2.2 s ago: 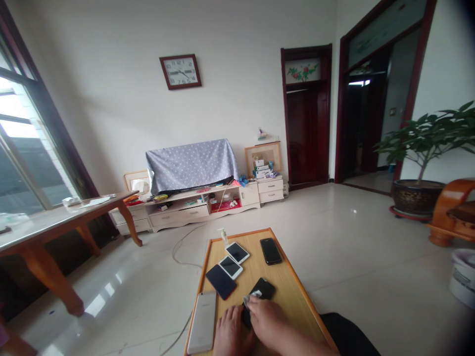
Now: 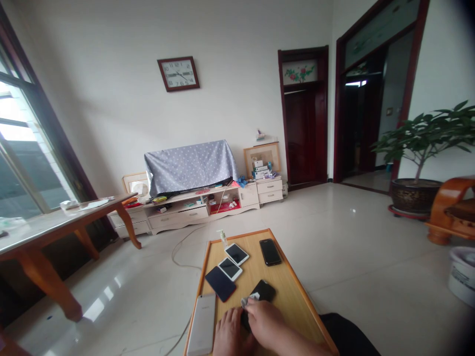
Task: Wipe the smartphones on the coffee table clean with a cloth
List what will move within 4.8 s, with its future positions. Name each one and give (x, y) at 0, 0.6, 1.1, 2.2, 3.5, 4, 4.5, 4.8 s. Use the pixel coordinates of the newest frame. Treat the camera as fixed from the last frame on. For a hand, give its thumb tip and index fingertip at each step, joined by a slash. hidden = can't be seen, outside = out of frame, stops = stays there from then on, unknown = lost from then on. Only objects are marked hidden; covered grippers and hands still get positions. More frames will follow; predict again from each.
small grey-white cloth: (251, 299) (253, 299) (255, 298) (259, 299) (264, 305) (268, 298) (267, 298) (251, 292)
right hand: (250, 312)/(243, 308) (253, 316)/(245, 313) (254, 316)/(246, 308) (258, 317)/(252, 304) (265, 337)/(257, 314) (268, 321)/(262, 304) (267, 317)/(260, 304) (248, 305)/(244, 302)

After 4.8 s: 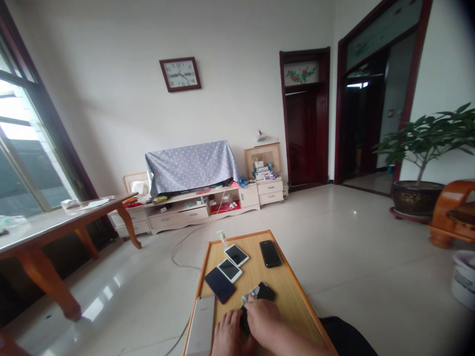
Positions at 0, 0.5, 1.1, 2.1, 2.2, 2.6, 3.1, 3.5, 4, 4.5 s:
small grey-white cloth: (251, 295) (256, 312) (257, 307) (257, 294) (255, 291) (263, 300) (261, 296) (261, 290) (267, 296) (267, 292)
right hand: (247, 307)/(244, 305) (257, 341)/(246, 326) (258, 333)/(248, 322) (257, 311)/(250, 302) (255, 306)/(248, 299) (265, 321)/(257, 308) (263, 315)/(255, 304) (260, 304)/(254, 295) (270, 317)/(261, 305) (268, 310)/(261, 298)

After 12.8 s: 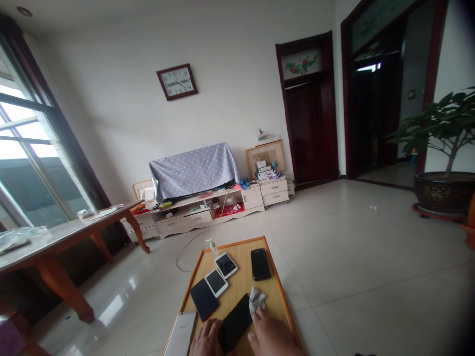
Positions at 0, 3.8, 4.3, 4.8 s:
right hand: (256, 336)/(253, 313) (264, 271)/(268, 265) (261, 270)/(267, 264) (263, 276)/(268, 269)

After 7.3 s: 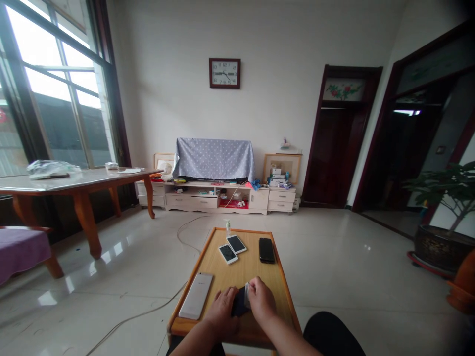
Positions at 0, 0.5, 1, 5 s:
small grey-white cloth: (247, 294) (237, 291) (243, 288) (243, 279)
left hand: (231, 325)/(238, 293) (228, 316)/(229, 295) (230, 313)/(230, 294) unknown
right hand: (253, 287)/(251, 290) (238, 306)/(232, 298) (238, 301)/(235, 290) (243, 283)/(238, 280)

